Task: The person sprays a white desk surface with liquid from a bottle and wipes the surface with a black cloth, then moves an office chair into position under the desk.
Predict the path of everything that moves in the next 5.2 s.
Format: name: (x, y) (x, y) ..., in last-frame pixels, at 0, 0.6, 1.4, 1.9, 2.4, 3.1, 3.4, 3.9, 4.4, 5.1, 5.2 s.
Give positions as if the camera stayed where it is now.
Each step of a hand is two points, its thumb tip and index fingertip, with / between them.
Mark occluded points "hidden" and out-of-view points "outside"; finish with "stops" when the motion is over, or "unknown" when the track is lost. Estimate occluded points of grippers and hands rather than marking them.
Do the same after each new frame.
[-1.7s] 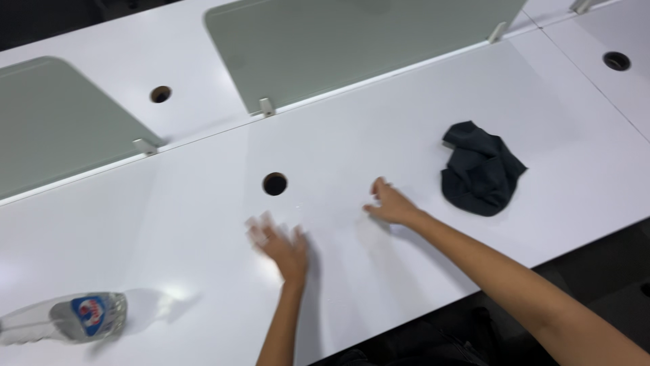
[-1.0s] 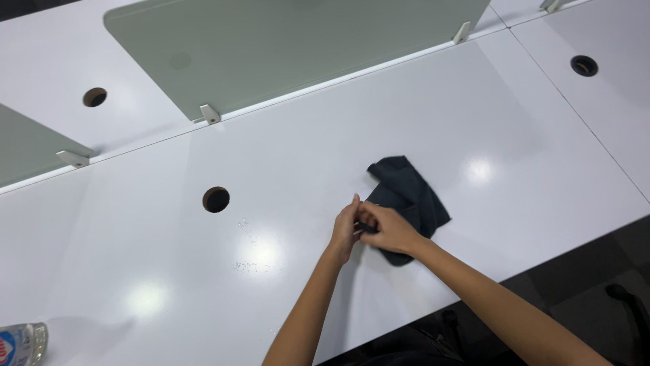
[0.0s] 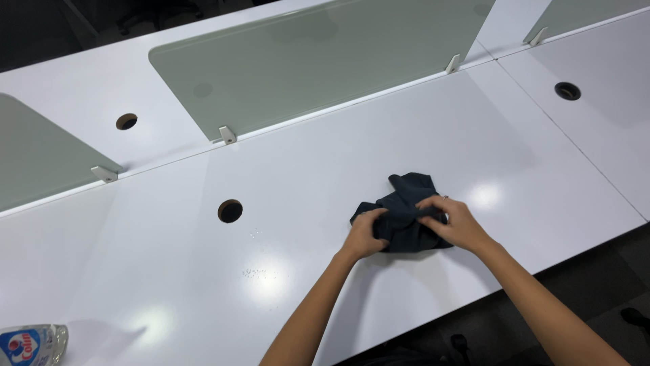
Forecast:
black cloth: (404, 213) (483, 195) (396, 225) (396, 219) (368, 191) (334, 193) (317, 192) (344, 203) (330, 216) (314, 207) (312, 211)
left hand: (387, 241)/(387, 215) (440, 225)/(430, 222) (280, 240)/(270, 234) (224, 215)/(206, 204) (234, 210)/(214, 204) (234, 208)/(217, 201) (237, 206)/(219, 199) (234, 208)/(216, 201) (236, 206)/(217, 200) (234, 214)/(219, 199) (232, 215)/(218, 200)
right hand: (420, 220)/(422, 213) (571, 77)/(583, 64) (332, 204)/(344, 196) (322, 202)/(316, 183) (295, 175)/(288, 154) (268, 210)/(263, 187) (243, 184)/(239, 162) (302, 168)/(304, 146) (275, 214)/(276, 188) (249, 188)/(251, 162) (250, 205)/(251, 178)

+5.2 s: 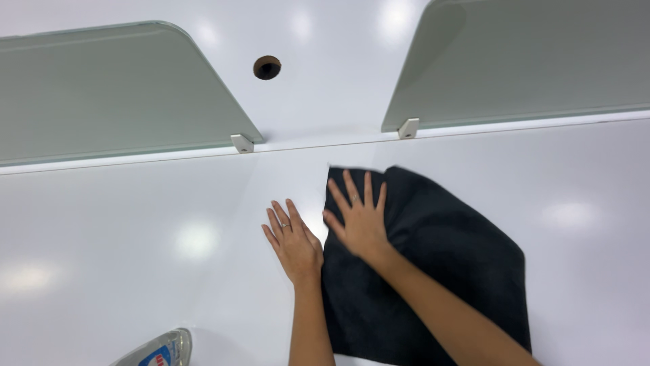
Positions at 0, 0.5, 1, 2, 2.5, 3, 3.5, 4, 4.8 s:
black cloth: (427, 269) (466, 303) (515, 303) (455, 327) (473, 306) (515, 326) (497, 335) (509, 356) (515, 339)
left hand: (300, 222)/(286, 200) (296, 216)/(283, 195) (300, 217)/(287, 197) (328, 256)/(319, 235) (330, 259)/(321, 239) (320, 280)/(322, 266) (351, 337)/(345, 311) (347, 336)/(341, 309) (353, 323)/(338, 303)
right hand: (325, 215)/(330, 180) (373, 299)/(373, 259) (428, 242)/(442, 209) (345, 337)/(346, 299) (383, 255)/(393, 221) (441, 279)/(452, 248) (373, 308)/(379, 272) outside/(399, 365) (401, 365)/(398, 321)

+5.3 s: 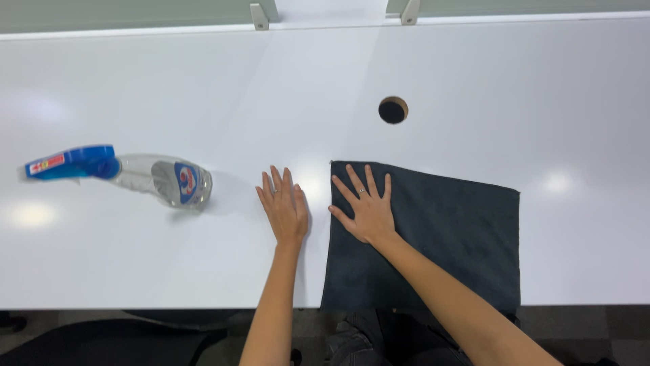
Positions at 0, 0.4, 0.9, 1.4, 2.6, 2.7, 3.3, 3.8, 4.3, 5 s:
black cloth: (427, 239) (403, 197) (395, 141) (405, 146) (386, 239) (386, 237) (403, 204) (407, 262) (468, 294) (605, 223)
left hand: (296, 188)/(286, 170) (285, 151)/(275, 131) (286, 146)/(275, 128) (276, 143)/(268, 124) (284, 159)/(273, 139) (287, 162)/(277, 143) (311, 151)/(301, 130) (305, 146)/(291, 124) (281, 222)/(269, 196) (293, 273)/(280, 249)
right hand: (330, 211)/(334, 177) (322, 150)/(325, 119) (320, 83)/(329, 51) (367, 63)/(387, 39) (334, 208)/(344, 176) (332, 204)/(338, 172) (340, 147)/(351, 122) (331, 257)/(344, 225) (397, 291)/(400, 262) outside

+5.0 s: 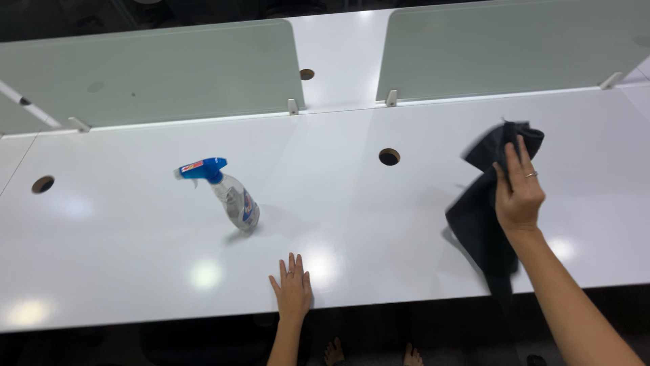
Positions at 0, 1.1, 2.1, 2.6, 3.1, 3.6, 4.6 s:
black cloth: (493, 198) (513, 243) stops
left hand: (306, 274)/(297, 256) outside outside outside outside outside outside
right hand: (497, 164)/(505, 147) outside outside outside outside outside outside

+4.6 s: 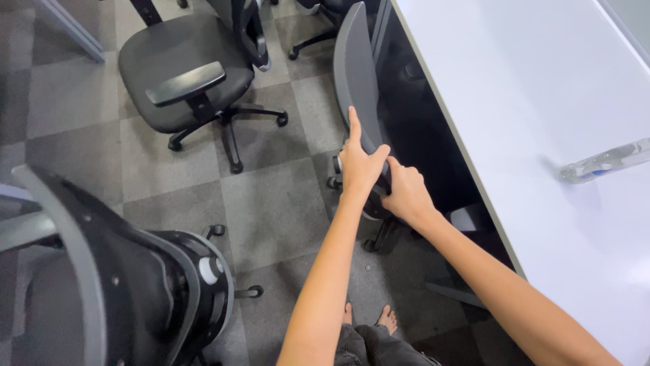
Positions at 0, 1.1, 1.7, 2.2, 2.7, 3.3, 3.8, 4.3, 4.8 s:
black office chair: (376, 132) (379, 141) (381, 177) (435, 223) (448, 253) (444, 279) (440, 320) outside outside
left hand: (384, 147)/(348, 104) (372, 150)/(373, 145) (368, 116)/(359, 109) (408, 199)/(397, 186) (391, 250)/(417, 255) (384, 321)/(398, 325) outside outside outside
right hand: (387, 197)/(388, 158) (366, 188)/(370, 163) (341, 194)/(370, 178) (389, 251)/(399, 243) (420, 318)/(426, 302) outside/(433, 361) outside outside outside

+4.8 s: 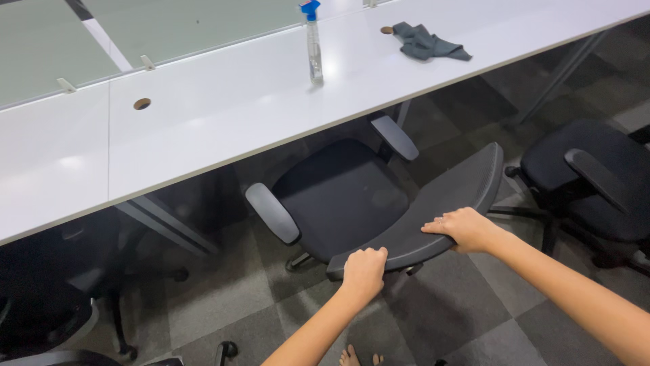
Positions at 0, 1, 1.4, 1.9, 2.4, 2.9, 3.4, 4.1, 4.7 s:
black cloth: (427, 44) (427, 44) (427, 44) (427, 44) (427, 44) (427, 44) (427, 44) (427, 44) (371, 40)
clear spray bottle with blue nozzle: (314, 45) (314, 45) (314, 45) (314, 45) (314, 45) (314, 45) (314, 45) (314, 45) (261, 48)
black office chair: (376, 208) (451, 231) (500, 255) (461, 254) (461, 254) (461, 254) (461, 254) (461, 254) hidden
left hand: (374, 273)/(378, 261) (441, 306)/(455, 285) (559, 353)/(542, 311) (498, 291)/(479, 258) (306, 226)/(286, 206) (267, 164)/(245, 152) (257, 140)/(243, 131) (283, 102)/(272, 88) (282, 97)/(269, 97)
right hand: (449, 246)/(422, 228) (529, 287)/(500, 263) (626, 327)/(574, 293) outside/(581, 300) (392, 210)/(380, 181) (304, 145)/(305, 125) (319, 136)/(331, 119) (305, 133)/(310, 124) (358, 55)/(363, 47)

